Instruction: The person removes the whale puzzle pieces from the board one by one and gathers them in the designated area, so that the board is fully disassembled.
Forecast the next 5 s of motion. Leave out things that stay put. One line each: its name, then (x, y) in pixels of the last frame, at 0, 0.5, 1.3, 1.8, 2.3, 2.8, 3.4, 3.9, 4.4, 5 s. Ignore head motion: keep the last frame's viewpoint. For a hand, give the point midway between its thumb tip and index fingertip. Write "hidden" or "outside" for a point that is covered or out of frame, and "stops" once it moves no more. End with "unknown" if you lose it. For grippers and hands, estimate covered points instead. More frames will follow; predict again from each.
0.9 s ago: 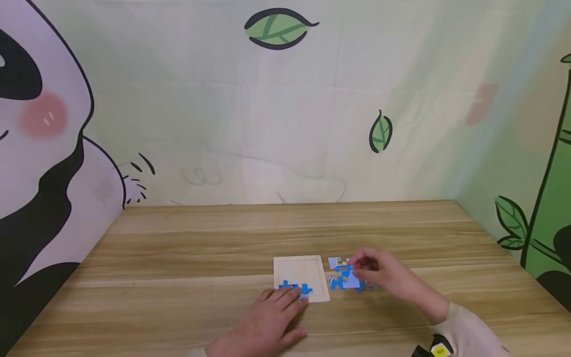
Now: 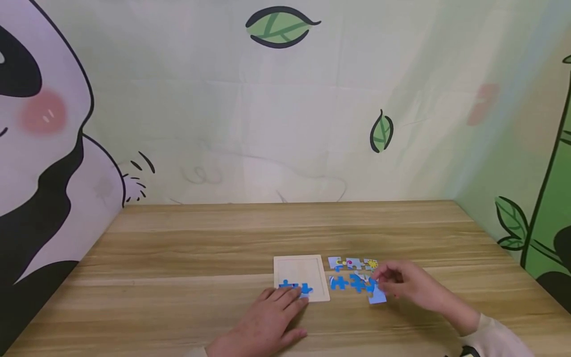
light blue corner puzzle piece: (377, 293) (381, 298) (381, 299) stops
right hand: (365, 274) (370, 280) (367, 283) (366, 276) (351, 266) (340, 264) (318, 268) (305, 275) stops

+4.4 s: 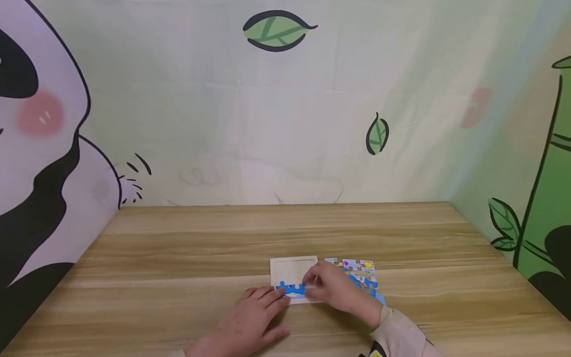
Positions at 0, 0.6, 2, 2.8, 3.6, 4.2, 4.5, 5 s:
blue and white edge puzzle piece: (299, 291) (298, 290) (306, 284) (327, 283) (346, 291) (354, 300) stops
right hand: (300, 279) (299, 278) (306, 271) (324, 269) (341, 277) (347, 284) stops

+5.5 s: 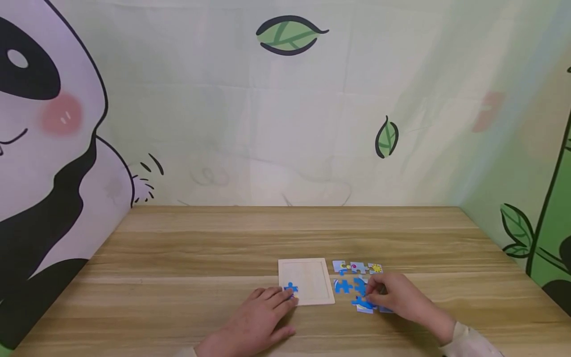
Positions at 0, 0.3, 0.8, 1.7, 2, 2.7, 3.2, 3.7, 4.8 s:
bright blue corner puzzle piece: (291, 290) (291, 290) (291, 290) (291, 290) (291, 290) (289, 292) (289, 291) (291, 290) (307, 280)
right hand: (356, 288) (352, 282) (338, 273) (312, 270) (302, 272) (290, 278) (290, 277) (290, 275) (303, 264)

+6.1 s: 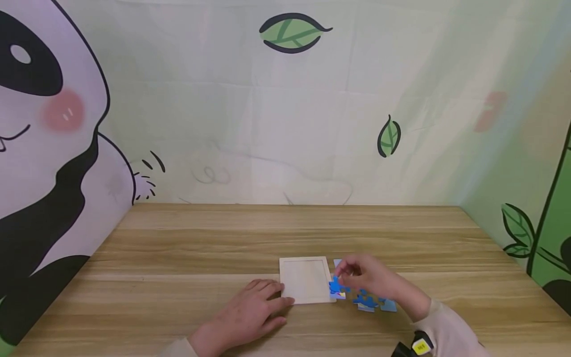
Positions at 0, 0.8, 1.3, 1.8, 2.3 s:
bright blue corner puzzle piece: (337, 289) (345, 299) stops
right hand: (330, 271) (338, 282) stops

